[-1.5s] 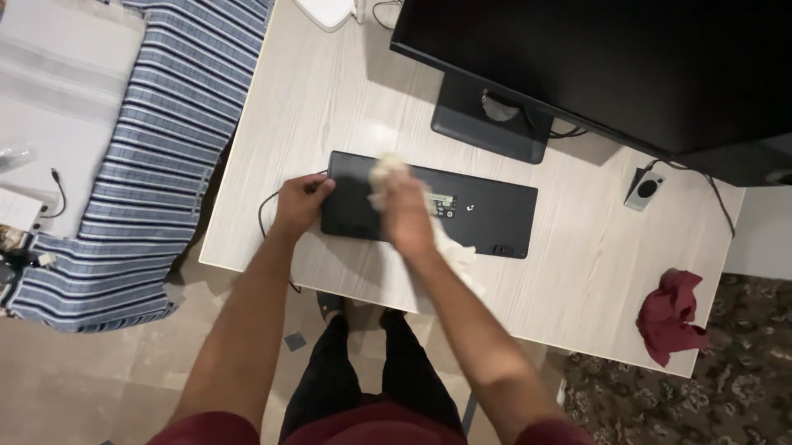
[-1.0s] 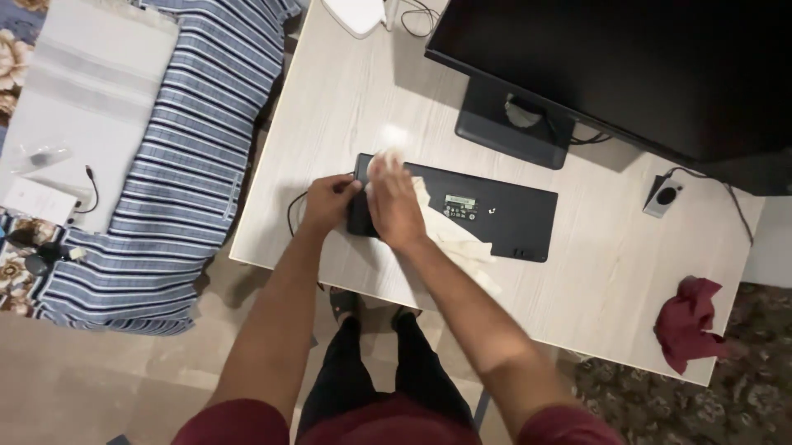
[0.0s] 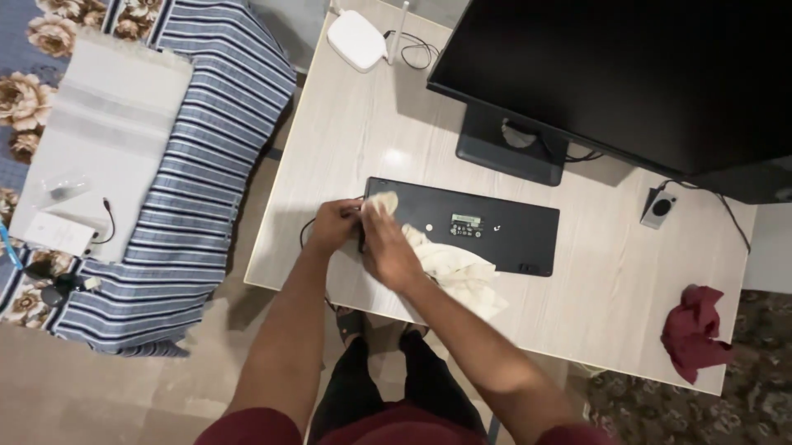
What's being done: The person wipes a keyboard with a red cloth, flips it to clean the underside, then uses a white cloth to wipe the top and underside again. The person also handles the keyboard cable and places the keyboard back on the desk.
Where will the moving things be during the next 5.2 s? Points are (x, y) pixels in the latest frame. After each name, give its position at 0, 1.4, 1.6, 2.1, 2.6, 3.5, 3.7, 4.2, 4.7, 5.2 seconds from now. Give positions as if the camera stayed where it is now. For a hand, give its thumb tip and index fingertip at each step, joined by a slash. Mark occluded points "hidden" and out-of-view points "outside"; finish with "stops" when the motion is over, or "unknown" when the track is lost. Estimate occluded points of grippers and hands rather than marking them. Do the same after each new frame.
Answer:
black and silver keyboard: (460, 227) (452, 224) (454, 226) (456, 231) (461, 230) (463, 229) (463, 228) (459, 229) (481, 243) (481, 243)
white cloth: (439, 260) (492, 276) (512, 273) (515, 281) (500, 280) (456, 296) (444, 291) (493, 309) (581, 287) (529, 355)
left hand: (364, 217)/(367, 203) (358, 212)/(360, 201) (360, 212)/(362, 200) (361, 213)/(363, 202) (369, 212)/(370, 201) (367, 212)/(370, 202) (365, 209)/(368, 200) (363, 207)/(366, 201) (517, 350)/(514, 320) (563, 373)/(568, 356)
right hand: (369, 242)/(368, 207) (451, 241)/(458, 217) (534, 223)/(550, 206) (513, 226)/(525, 203) (489, 271)/(501, 246) (398, 254)/(411, 230) (372, 259)/(369, 235) (532, 301)/(524, 283) (634, 283)/(637, 257) (562, 369)/(561, 299)

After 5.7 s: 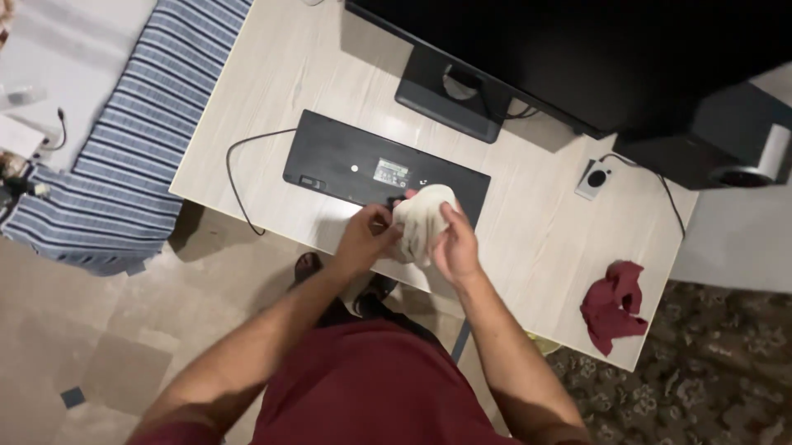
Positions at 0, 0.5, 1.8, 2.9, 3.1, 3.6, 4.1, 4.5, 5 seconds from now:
black and silver keyboard: (385, 173) (378, 176) (371, 168) (377, 177) (383, 183) (395, 184) (370, 222) (380, 207) (373, 203)
white cloth: (423, 220) (367, 195) (368, 170) (449, 243) (450, 263) (458, 249) (474, 282) (503, 265) (473, 254)
left hand: (403, 227)/(392, 222) (296, 201)/(280, 152) (290, 189)/(281, 132) (292, 190)/(282, 130) (308, 181)/(289, 132) (283, 108)/(288, 129) (276, 188)/(279, 187) (286, 177)/(290, 178) (302, 229)/(304, 158)
right hand: (434, 205)/(427, 182) (339, 185)/(337, 181) (347, 142)/(354, 143) (474, 213)/(481, 221) (489, 225)/(498, 233) (504, 210)/(486, 208) (481, 252)/(485, 256) (537, 252)/(526, 265) (447, 219)/(449, 212)

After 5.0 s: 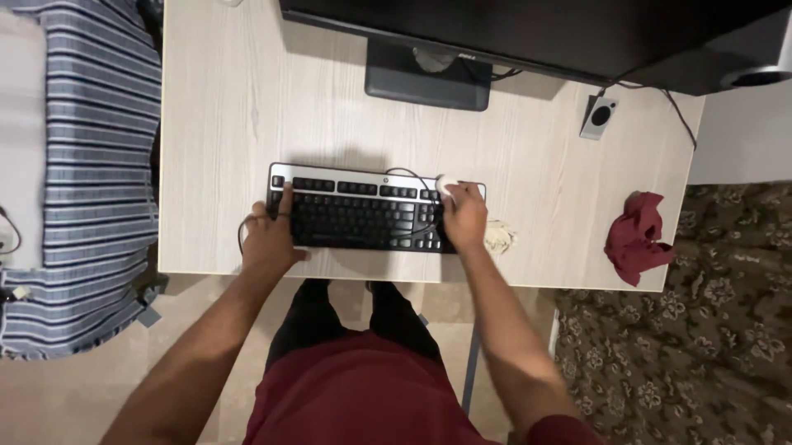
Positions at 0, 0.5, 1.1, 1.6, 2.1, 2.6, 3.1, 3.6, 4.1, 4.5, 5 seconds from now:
black and silver keyboard: (375, 209) (375, 211) (376, 208) (387, 203) (392, 206) (391, 204) (385, 200) stops
white cloth: (485, 226) (486, 227) (478, 206) (456, 211) (329, 179) (329, 189) (357, 188) (409, 210) (497, 212) (556, 198) (569, 227)
black keyboard cable: (415, 176) (415, 176) (415, 176) (415, 176) (415, 176) (415, 176) (415, 176) (415, 176) (415, 176) (336, 269) (321, 228)
left hand: (309, 256)/(287, 182) (303, 255)/(285, 181) (303, 253)/(284, 180) (300, 244)/(274, 197) (305, 241)/(275, 198) (306, 237)/(278, 192) (293, 233)/(276, 198) (296, 229)/(272, 204) (294, 230)/(271, 200) (319, 275)/(287, 221) (363, 237)/(368, 232)
right hand: (450, 197)/(450, 188) (448, 214)/(445, 204) (482, 198)/(483, 191) (403, 181)/(404, 174) (278, 187)/(271, 179) (291, 205)/(281, 194) (333, 217)/(328, 207) (365, 246)/(361, 231) (538, 219)/(546, 214) (575, 208)/(585, 209) (389, 247)/(386, 247)

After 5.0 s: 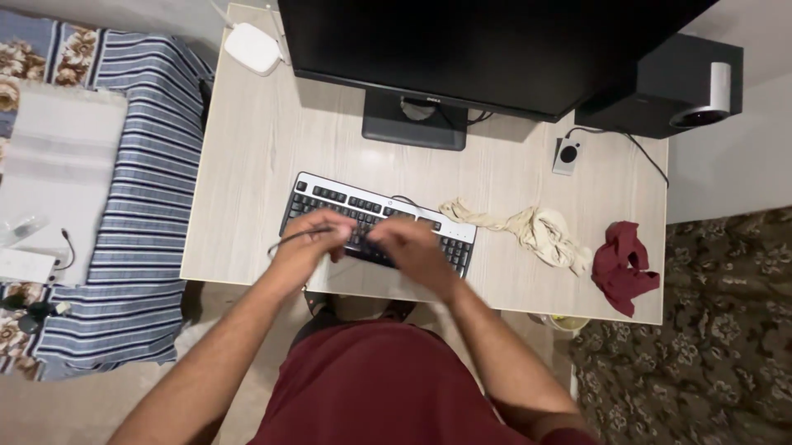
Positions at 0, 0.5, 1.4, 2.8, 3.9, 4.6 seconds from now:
white cloth: (538, 232) (538, 232) (538, 232) (573, 231) (507, 203) (512, 210)
black keyboard cable: (316, 231) (470, 190) (463, 213) (488, 227) (453, 208) (450, 210)
left hand: (345, 229)/(350, 227) (180, 208)/(205, 233) (194, 194)/(215, 212) (417, 195)/(439, 203) (498, 231)/(492, 228) (496, 213)/(497, 210)
right hand: (368, 241)/(366, 242) (569, 193)/(564, 194) (543, 219)/(543, 212) (522, 196)/(528, 183) (495, 196)/(497, 192) (538, 176)/(508, 179)

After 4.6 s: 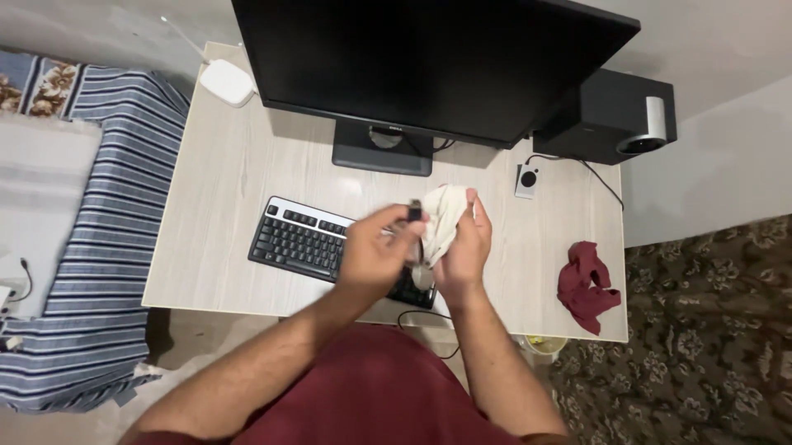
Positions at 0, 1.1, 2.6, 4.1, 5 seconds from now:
white cloth: (442, 225) (410, 225) (419, 227) (410, 233) (482, 232)
black keyboard cable: (416, 235) (332, 205) (376, 211) (352, 220) (308, 189)
left hand: (427, 228)/(428, 225) (208, 140)/(225, 142) (327, 202)/(349, 199) (250, 173)/(265, 161) (228, 156)/(241, 165)
right hand: (463, 192)/(437, 196) (387, 214)/(397, 217) (401, 215)/(410, 214) (391, 221)/(402, 217) (526, 198)/(540, 204)

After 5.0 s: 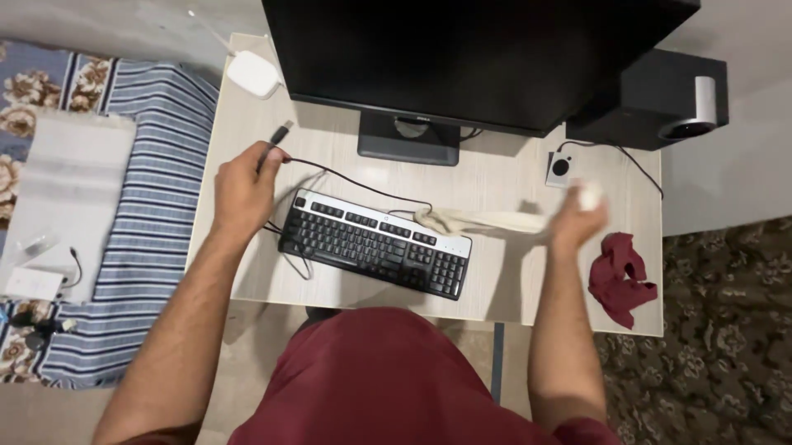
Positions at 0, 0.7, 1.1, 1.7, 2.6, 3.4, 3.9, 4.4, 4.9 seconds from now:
black keyboard cable: (353, 182) (196, 233) (304, 195) (365, 200) (350, 239) (309, 215) (287, 189) (314, 174) (332, 134)
left hand: (275, 151)/(288, 159) (249, 153)/(264, 167) (302, 175)/(312, 158) (304, 254)/(317, 231) (337, 237)/(352, 254) (255, 208)/(268, 191) (287, 208)/(295, 210) (219, 162)/(227, 162) (252, 143)/(256, 160)
right hand: (568, 184)/(583, 190) (487, 228)/(518, 202) (301, 232)/(310, 194) (417, 166)/(418, 161) (368, 210)/(367, 215) (315, 211)/(313, 213) (297, 217)/(293, 218) (408, 197)/(407, 186) (412, 167)/(411, 165)

